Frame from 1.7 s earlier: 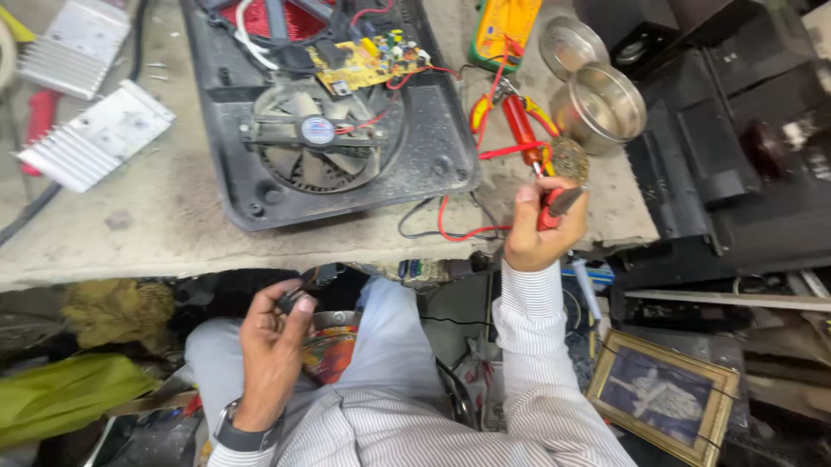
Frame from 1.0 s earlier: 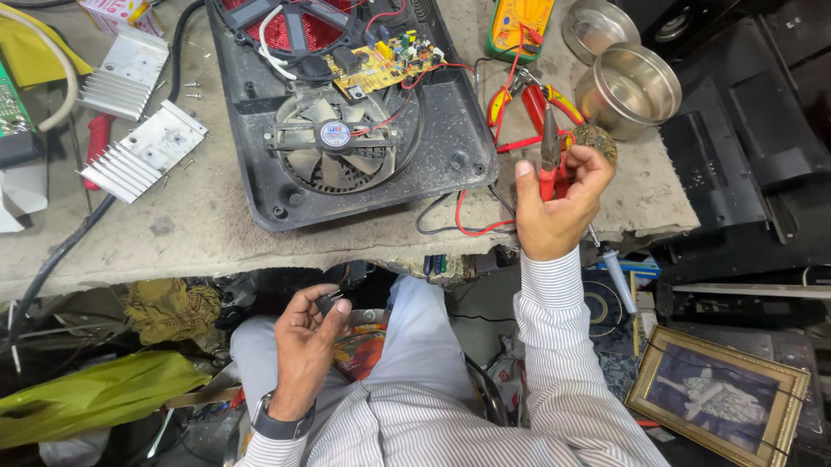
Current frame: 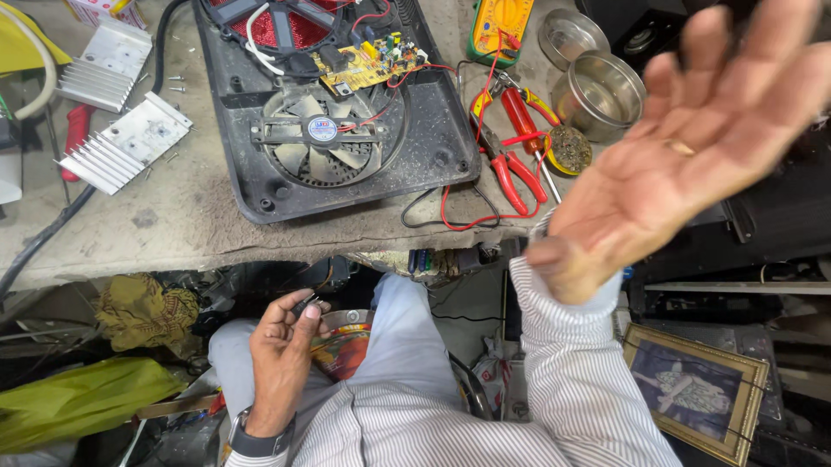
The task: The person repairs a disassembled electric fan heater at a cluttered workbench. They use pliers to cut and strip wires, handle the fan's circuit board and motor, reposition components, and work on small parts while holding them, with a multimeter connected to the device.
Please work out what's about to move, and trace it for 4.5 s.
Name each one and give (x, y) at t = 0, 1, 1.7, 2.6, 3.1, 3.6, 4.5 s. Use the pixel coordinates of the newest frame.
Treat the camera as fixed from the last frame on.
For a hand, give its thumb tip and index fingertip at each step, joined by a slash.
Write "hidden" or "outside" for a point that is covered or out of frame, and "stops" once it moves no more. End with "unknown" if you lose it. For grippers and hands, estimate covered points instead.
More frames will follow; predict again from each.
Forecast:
small black electronic component with metal pins: (305, 306) (309, 317) (330, 315) (340, 336) (337, 332) (337, 351) (355, 345)
left hand: (313, 311)/(311, 294) (327, 309)/(324, 307) (330, 328)/(330, 310) (235, 367)/(195, 312) (125, 338)/(170, 296) (320, 362)/(303, 325) (308, 387)/(279, 325)
right hand: (644, 192)/(759, 110) (433, 308)/(516, 248) (342, 316)/(341, 309) (348, 326)/(348, 325) (347, 323)/(349, 323) (347, 330)/(346, 336) (353, 317)/(354, 333)

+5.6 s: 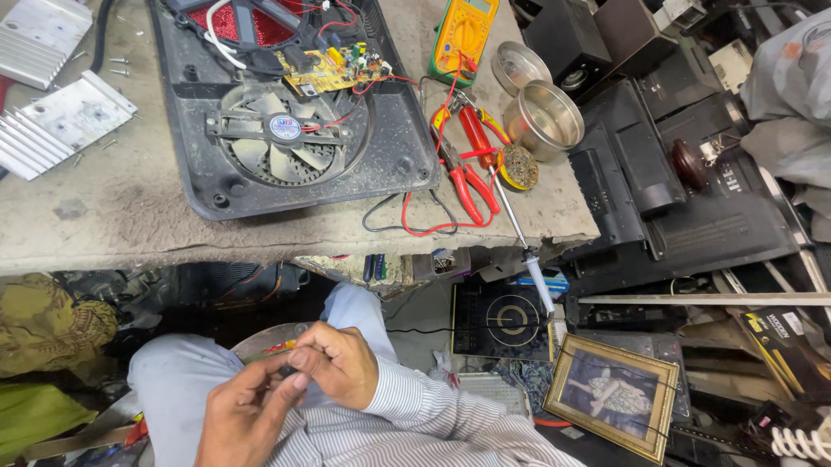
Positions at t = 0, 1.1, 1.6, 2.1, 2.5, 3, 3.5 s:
small black electronic component with metal pins: (287, 372) (299, 329) (301, 324) (301, 333) (300, 344) (270, 342) (282, 344)
left hand: (303, 380)/(296, 355) (288, 341)/(284, 327) (292, 328)/(288, 314) (291, 342)/(292, 325) (291, 357)/(290, 335) (259, 354)/(256, 332) (274, 351)/(267, 334)
right hand: (295, 355)/(303, 351) (343, 298)/(320, 304) (326, 303)/(321, 306) (317, 321)/(309, 312) (325, 328)/(306, 302) (322, 314)/(291, 313) (294, 341)/(289, 334)

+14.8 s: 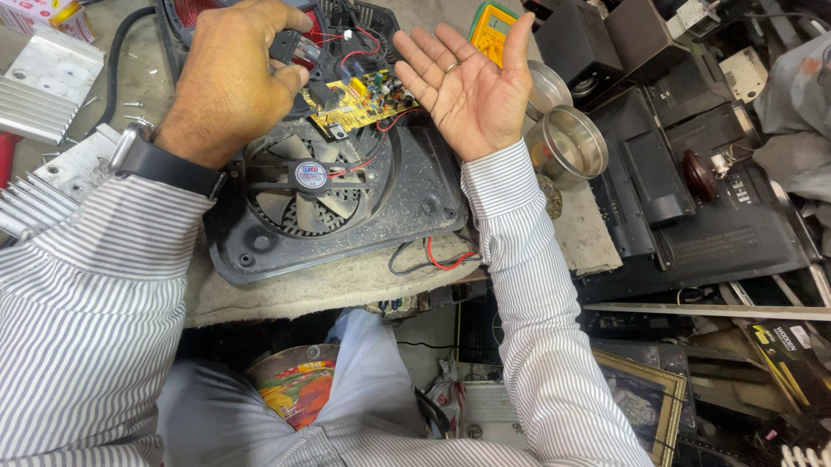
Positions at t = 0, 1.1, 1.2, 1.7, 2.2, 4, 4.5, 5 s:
red-handled long-nose pliers: hidden hidden hidden hidden hidden (489, 217) (539, 167) (426, 118)
left hand: (305, 71)/(306, 24) (303, 65)/(301, 32) (305, 71)/(299, 39) (301, 54)/(293, 51) (300, 49)/(301, 22) unknown
right hand: (537, 29)/(439, 28) (532, 56)/(451, 9) (500, 71)/(470, 9) (582, 46)/outside (578, 40)/outside (484, 234)/(506, 207) (495, 191)/(521, 172) (431, 139)/(443, 98)

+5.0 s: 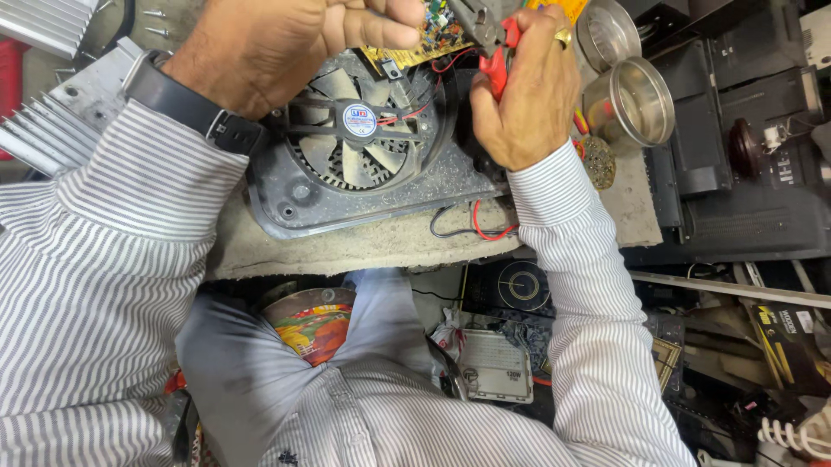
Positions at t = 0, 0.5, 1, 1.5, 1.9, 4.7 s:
red-handled long-nose pliers: (493, 49) (488, 46) (483, 45) (481, 42) (475, 45) (459, 47)
small black electronic component with metal pins: hidden (421, 5) (425, 8) outside outside outside
right hand: (493, 76)/(522, 24) (477, 73)/(510, 25) (476, 68)/(503, 22) (471, 52)/(495, 25) (473, 60)/(492, 34) (456, 66)/(482, 33)

